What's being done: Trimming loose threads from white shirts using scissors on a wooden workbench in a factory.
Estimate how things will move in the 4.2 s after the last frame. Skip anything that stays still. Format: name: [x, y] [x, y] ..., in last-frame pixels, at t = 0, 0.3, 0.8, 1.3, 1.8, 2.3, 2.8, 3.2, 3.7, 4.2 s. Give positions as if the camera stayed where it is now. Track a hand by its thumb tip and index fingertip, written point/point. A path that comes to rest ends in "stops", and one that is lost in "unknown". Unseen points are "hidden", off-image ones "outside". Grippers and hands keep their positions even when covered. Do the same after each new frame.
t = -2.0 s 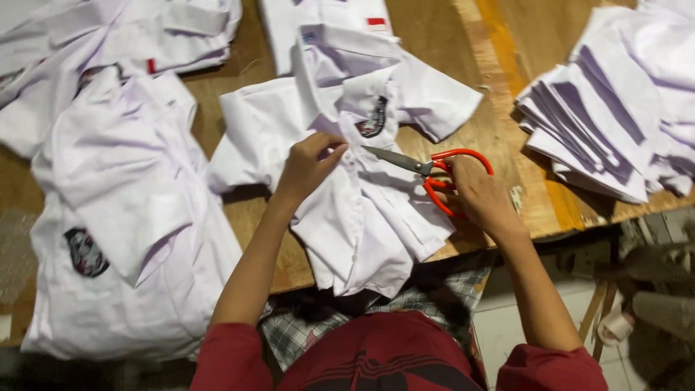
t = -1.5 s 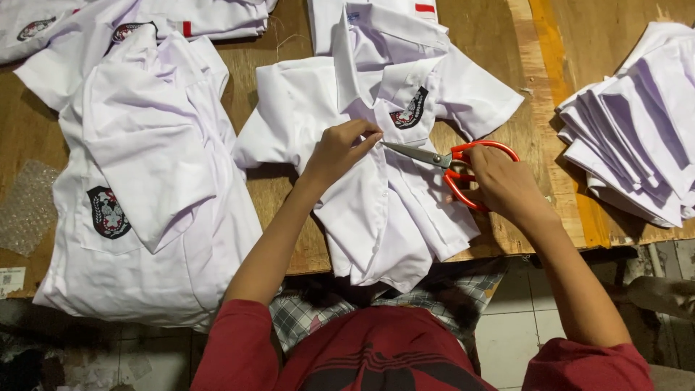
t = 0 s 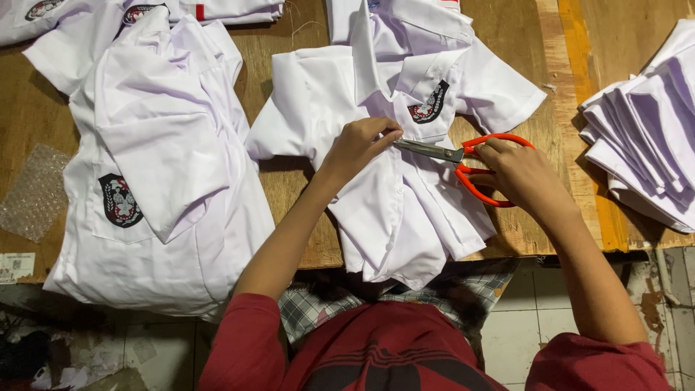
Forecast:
red-handled scissors: [459, 156] [464, 158] [513, 176] [519, 180] [489, 184] [482, 196] [478, 207] [472, 202] [466, 198] [465, 197]
left hand: [400, 134]/[398, 130] [398, 129]/[396, 129] [447, 160]/[443, 159] [476, 159]/[465, 154] [401, 200]/[399, 195] [408, 197]/[399, 194] [402, 183]/[400, 178] [402, 184]/[402, 182] [402, 188]/[401, 184] [401, 187]/[398, 189]
right hand: [472, 183]/[478, 153] [474, 179]/[491, 163] [511, 200]/[523, 174] [513, 207]/[528, 185] [498, 222]/[501, 182] [483, 230]/[502, 194] [485, 230]/[490, 200] [478, 227]/[490, 200] [480, 220]/[490, 192] [480, 215]/[482, 187]

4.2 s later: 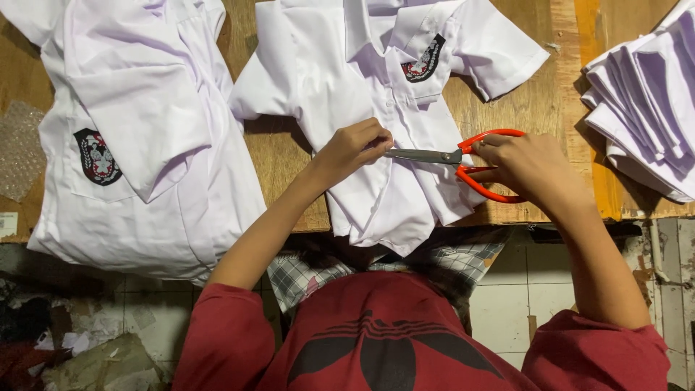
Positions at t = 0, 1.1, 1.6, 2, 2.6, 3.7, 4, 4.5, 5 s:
red-handled scissors: [456, 159] [531, 159] [524, 159] [532, 155] stops
white short-sleeved shirt with badge: [382, 109] [385, 107] [385, 107] [383, 105] [382, 31] [382, 33] [378, 37] [368, 61] [371, 58]
left hand: [389, 146]/[387, 148] [290, 147]/[285, 141] [307, 111]/[303, 105] [345, 56]/[309, 12] outside [348, 173]/[359, 141] [336, 164]/[338, 162] [278, 178]/[296, 162] [380, 199]/[361, 163]
right hand: [471, 178]/[475, 150] [529, 182]/[553, 163] [531, 151]/[546, 140] [383, 89]/[454, 20] outside [369, 168]/[372, 160] [414, 152]/[404, 148] [433, 158]/[435, 147] [489, 120]/[483, 106]

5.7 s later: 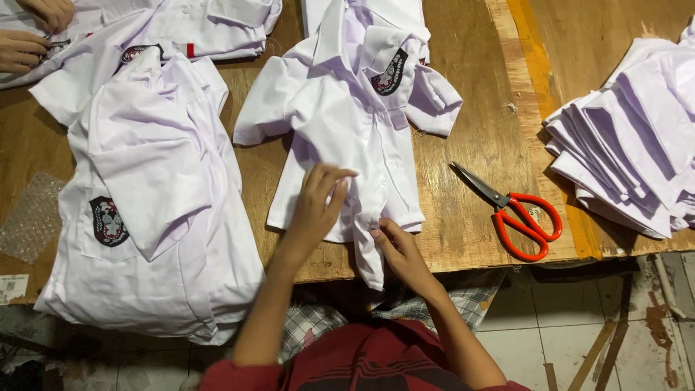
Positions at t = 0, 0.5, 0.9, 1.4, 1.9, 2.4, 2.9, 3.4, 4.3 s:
left hand: [344, 183]/[355, 176] [368, 138]/[362, 139] [371, 156]/[368, 147] [362, 186]/[360, 179] [376, 173]/[369, 169] [373, 174]/[370, 170] [358, 209]/[355, 210] [333, 198]/[334, 197] [379, 178]/[372, 178]
right hand: [375, 232]/[366, 229] [394, 232]/[385, 223] [380, 236]/[390, 248] [397, 187]/[405, 191] [378, 194]/[385, 167] [390, 207]/[388, 205] [377, 191]/[384, 189] [382, 186]/[386, 183] [386, 229]/[388, 222]

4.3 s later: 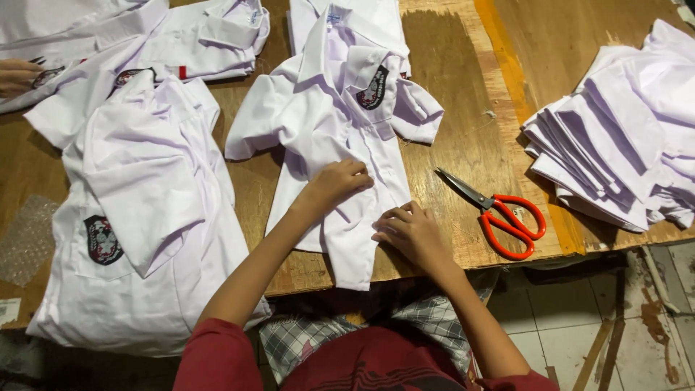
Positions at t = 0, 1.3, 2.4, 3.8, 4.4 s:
red-handled scissors: [488, 203] [489, 205] [441, 195] [427, 189] [430, 188]
left hand: [368, 186]/[362, 186] [373, 183]/[369, 180] [368, 175]/[366, 171] [370, 174]/[368, 171] [365, 170]/[364, 171]
right hand: [378, 235]/[379, 228] [489, 224]/[505, 204] [456, 213]/[462, 188] [442, 213]/[446, 184] [443, 212]/[449, 188]

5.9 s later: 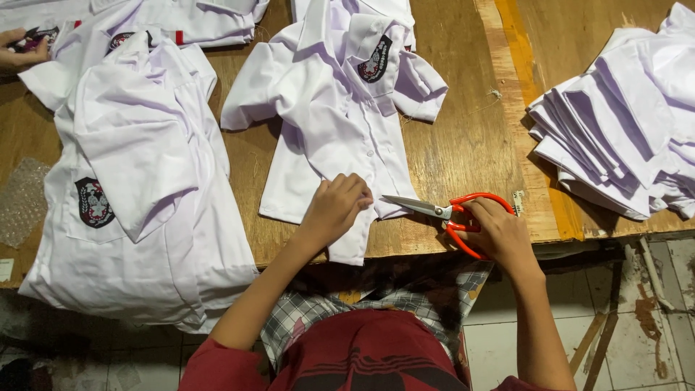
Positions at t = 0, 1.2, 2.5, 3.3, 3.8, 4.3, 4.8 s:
red-handled scissors: [446, 213] [442, 209] [470, 186] [469, 178] stops
left hand: [370, 200]/[364, 198] [374, 199]/[371, 198] [355, 207]/[351, 212] [355, 218]/[353, 220] [338, 226]/[332, 238] [366, 262]/[357, 253] [303, 181]/[297, 171]
right hand: [454, 235]/[462, 210] [460, 234]/[463, 204] [464, 209]/[484, 189] [430, 209]/[435, 190] [374, 221]/[373, 219] [435, 223]/[432, 223] [375, 202]/[403, 159]

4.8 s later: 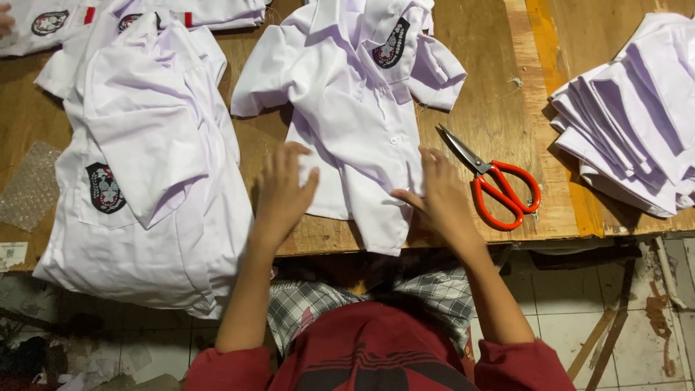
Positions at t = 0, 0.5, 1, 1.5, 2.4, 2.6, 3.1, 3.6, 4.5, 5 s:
white short-sleeved shirt with badge: [352, 106] [351, 92] [353, 78] [351, 73] [346, 69] [347, 72] [345, 73] [346, 82] [342, 73] [343, 76]
left hand: [316, 170]/[309, 160] [306, 136]/[302, 123] [330, 97]/[321, 96] [381, 163]/[381, 115] [384, 144]/[374, 130] [399, 164]/[372, 120] [353, 132]/[364, 138] [308, 148]/[327, 132] [287, 112]/[321, 70] [347, 145]/[353, 95]
right hand: [389, 193]/[419, 150] [419, 103]/[416, 97] [416, 81]/[422, 75] [404, 70]/[404, 68] [394, 77]/[410, 81] [400, 86]/[403, 89] [363, 123]/[344, 96] [353, 139]/[359, 110] [376, 131]/[380, 141] [373, 131]/[386, 151]

